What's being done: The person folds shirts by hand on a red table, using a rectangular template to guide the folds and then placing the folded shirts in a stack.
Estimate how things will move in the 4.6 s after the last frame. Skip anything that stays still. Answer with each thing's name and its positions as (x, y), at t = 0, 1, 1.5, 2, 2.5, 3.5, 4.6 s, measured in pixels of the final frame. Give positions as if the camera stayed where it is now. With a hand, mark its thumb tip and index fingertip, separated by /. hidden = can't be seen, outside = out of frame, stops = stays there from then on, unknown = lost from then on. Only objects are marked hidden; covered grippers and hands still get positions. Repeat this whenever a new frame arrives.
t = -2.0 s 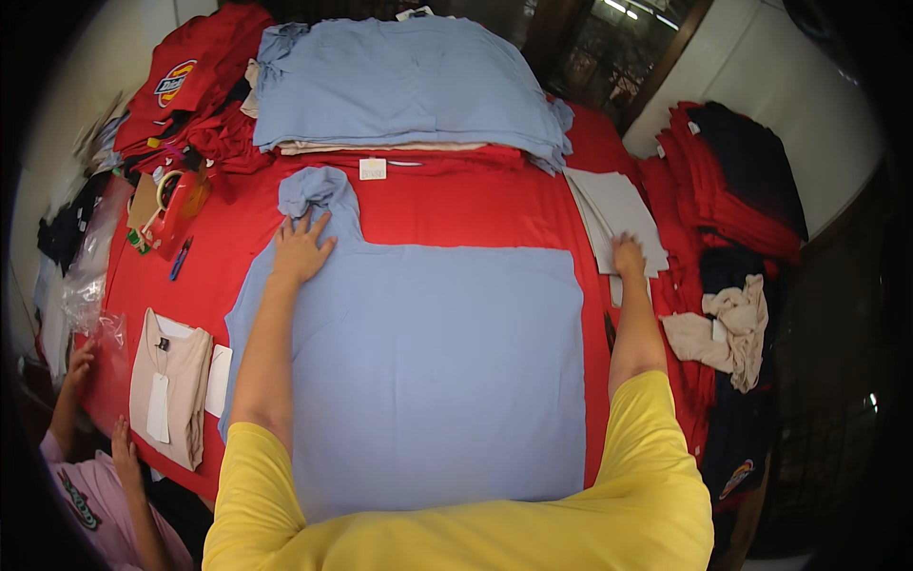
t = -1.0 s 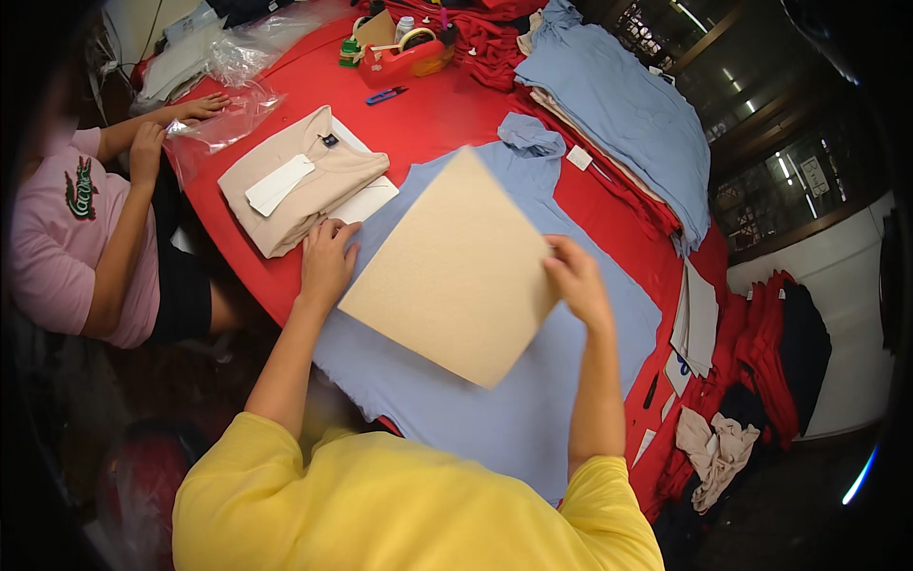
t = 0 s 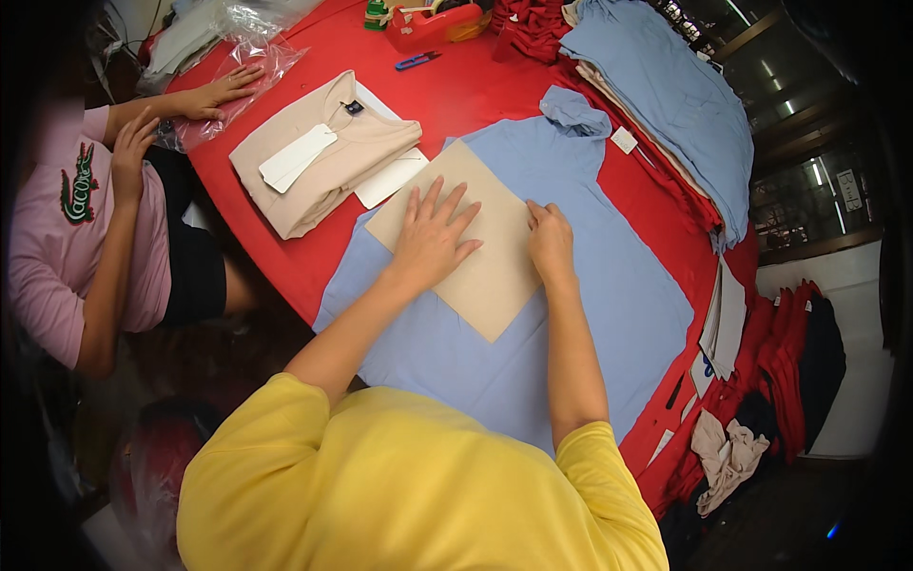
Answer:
light blue long-sleeved shirt: (521, 328) (532, 308) (508, 328) (507, 338) (506, 333) (507, 337) (513, 302)
rectangular cardboard template: (459, 240) (468, 237) (467, 311) (473, 314) (474, 306) (463, 309) (423, 175)
left hand: (471, 240)/(473, 206) (472, 245)/(464, 201) (451, 249)/(445, 199) (422, 225)/(441, 179) (428, 217)/(439, 181) (414, 235)/(429, 205) (411, 238)/(436, 234)
right hand: (536, 220)/(531, 202) (571, 180)/(579, 163) (533, 156)/(532, 137) (485, 207)/(474, 185) (650, 325)/(651, 311) (648, 352)/(665, 349) (448, 314)/(448, 294)

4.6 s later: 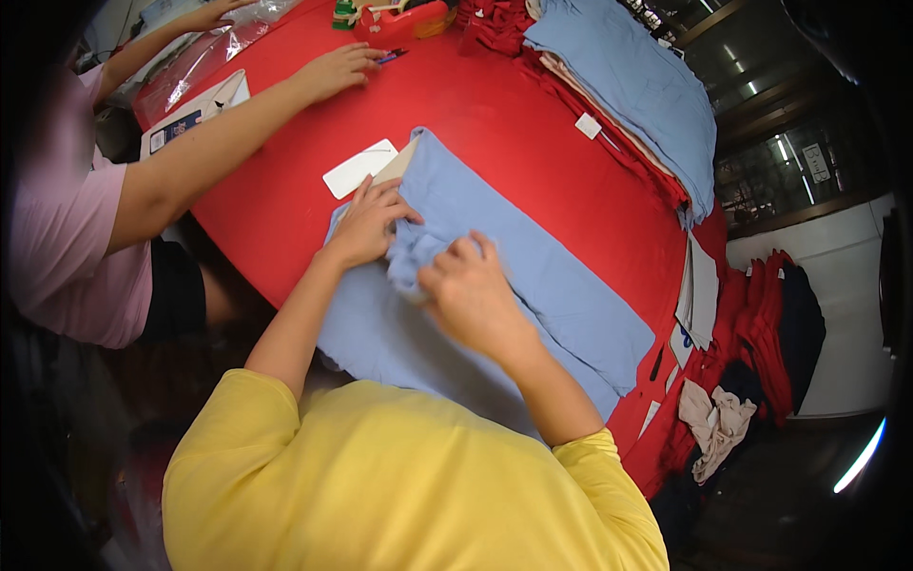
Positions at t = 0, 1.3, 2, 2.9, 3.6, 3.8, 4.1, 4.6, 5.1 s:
light blue long-sleeved shirt: (492, 285) (497, 322) (497, 322) (478, 327) (490, 284) (493, 274) (508, 286) (503, 275) (504, 269)
left hand: (387, 230)/(411, 224) (395, 227)/(404, 212) (396, 224)/(409, 195) (401, 226)/(402, 211) (425, 149)/(413, 194) (401, 201)/(397, 181) (403, 184)/(399, 160) (342, 230)/(329, 213) (336, 202)/(335, 192)
right hand: (430, 300)/(429, 280) (477, 355)/(468, 336) (566, 301)/(575, 283) (472, 284)/(498, 254) (491, 202)/(491, 200) (538, 261)/(537, 253) (448, 266)/(456, 240) (438, 264)/(461, 223) (441, 264)/(463, 224)

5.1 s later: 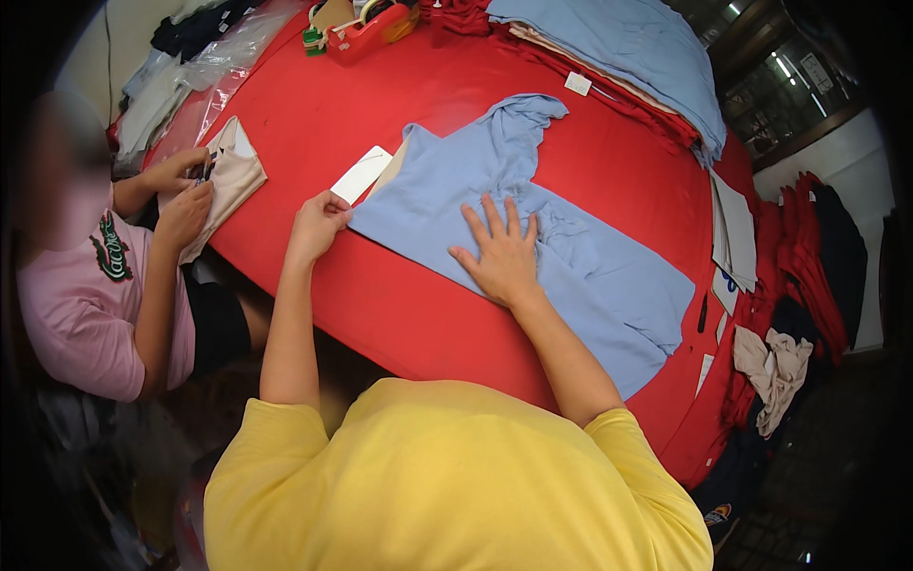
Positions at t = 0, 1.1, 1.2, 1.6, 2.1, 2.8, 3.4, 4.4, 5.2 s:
light blue long-sleeved shirt: (521, 243) (533, 254) (535, 257) (541, 269) (556, 269) (538, 256) (515, 245) (547, 252) hidden
left hand: (346, 213)/(344, 205) (433, 179)/(424, 162) (435, 178)/(425, 157) (430, 178)/(414, 166) (431, 162)/(424, 157) (426, 170)/(417, 163) (420, 194)/(426, 159) (421, 195)/(432, 190) unknown
right hand: (457, 250)/(470, 207) (455, 253)/(466, 211) (458, 251)/(470, 208) (567, 411)/(586, 399) (695, 306)/(695, 305) (648, 303)/(666, 294) (548, 115)/(536, 105) (607, 323)/(594, 291) (623, 409)/(589, 376)

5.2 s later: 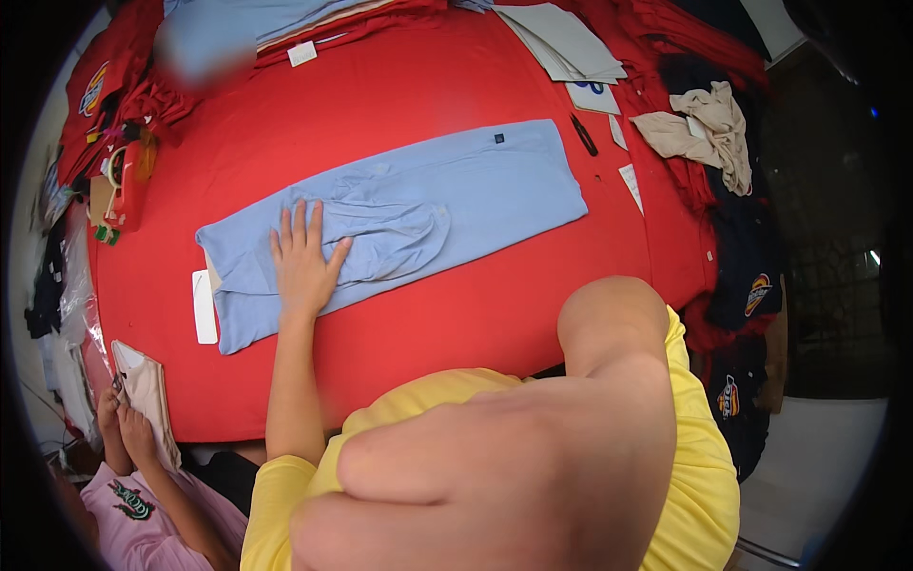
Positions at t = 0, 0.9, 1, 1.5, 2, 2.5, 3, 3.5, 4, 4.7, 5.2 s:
light blue long-sleeved shirt: hidden (393, 227) (391, 226) (335, 244) (340, 243) (278, 266) (283, 259) (331, 251) (359, 249) (354, 220) (358, 218)
rectangular cardboard template: (213, 274) (213, 274) (213, 274) (213, 274) (213, 274) (213, 274) (233, 287) (256, 301) (342, 325) (395, 285) (379, 292)
right hand: (332, 481)/(250, 483) (558, 187)/(581, 175) (558, 177)/(575, 158) (403, 237)/(399, 213) (465, 204)/(481, 195) (380, 225)/(360, 212) (350, 259)/(350, 229) (381, 193)/(372, 168) (317, 217)/(305, 179) (351, 175)/(367, 136) (452, 231)/(451, 219)

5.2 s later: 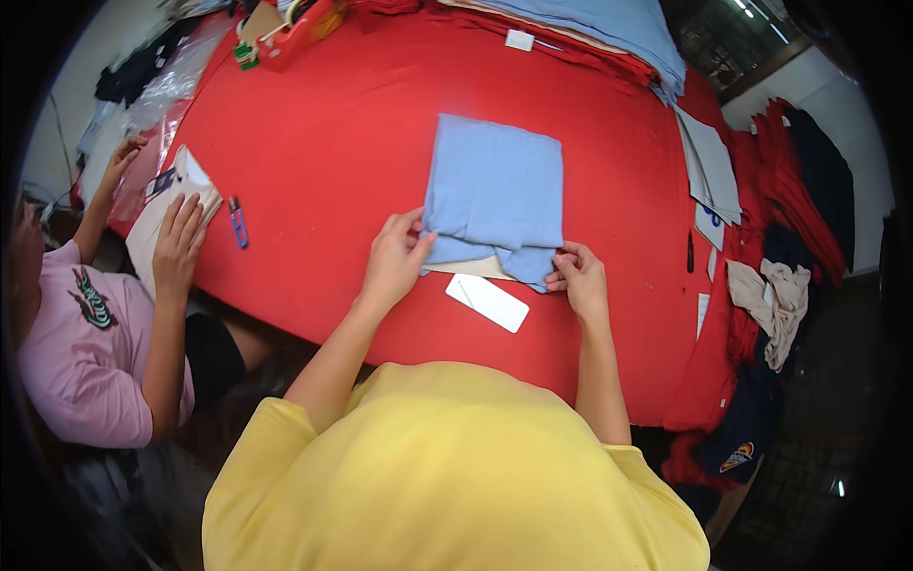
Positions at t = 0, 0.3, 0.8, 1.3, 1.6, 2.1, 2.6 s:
left hand: (432, 236)/(422, 213) (433, 235)/(423, 227) (438, 246)/(419, 250) (433, 248)/(413, 259) (427, 247)/(412, 251) (469, 292)/(478, 267) (360, 225)/(330, 190)
right hand: (558, 255)/(559, 245) (549, 245)/(551, 237) (541, 245)/(549, 258) (539, 249)/(549, 261) (530, 260)/(550, 266) (517, 285)/(496, 261) (520, 286)/(500, 261)

